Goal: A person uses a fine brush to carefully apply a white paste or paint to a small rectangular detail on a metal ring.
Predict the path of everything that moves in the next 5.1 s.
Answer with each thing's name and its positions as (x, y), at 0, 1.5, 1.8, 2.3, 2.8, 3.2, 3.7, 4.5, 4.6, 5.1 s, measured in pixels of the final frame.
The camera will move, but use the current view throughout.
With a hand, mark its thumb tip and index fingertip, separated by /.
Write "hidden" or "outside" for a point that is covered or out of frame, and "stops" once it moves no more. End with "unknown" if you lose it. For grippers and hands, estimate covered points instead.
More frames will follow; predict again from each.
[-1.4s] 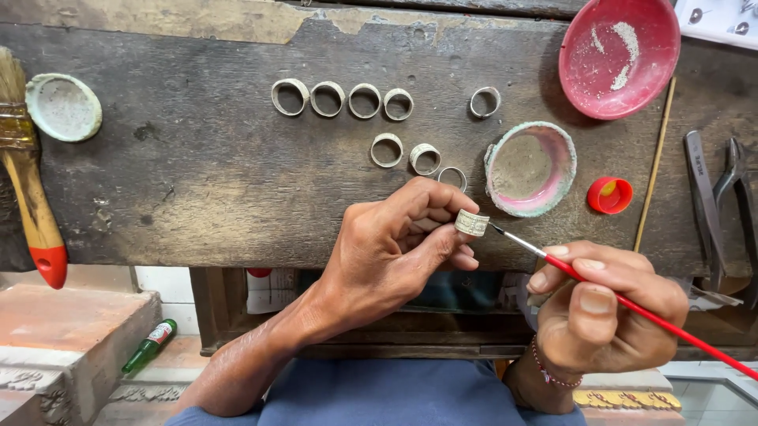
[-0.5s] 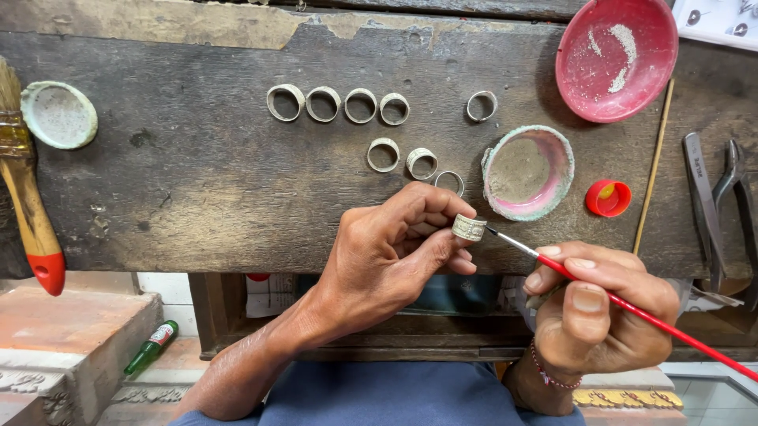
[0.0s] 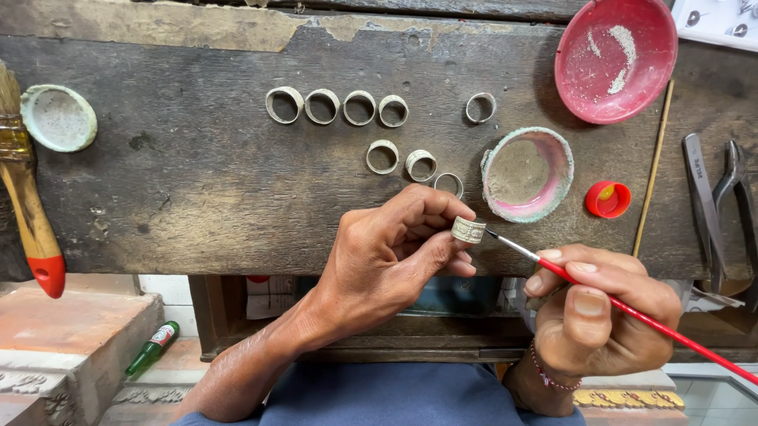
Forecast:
fine red-handled paintbrush: (622, 305) (645, 289) (635, 243) (629, 237) (624, 236) (622, 236) (635, 254) (623, 307) stops
right hand: (589, 289)/(585, 275) (616, 270)/(607, 258) (605, 224)/(600, 218) (595, 213)/(593, 205) (590, 214)/(590, 203) (586, 213)/(585, 205) (623, 245)/(610, 239) (595, 287)/(592, 276) stops

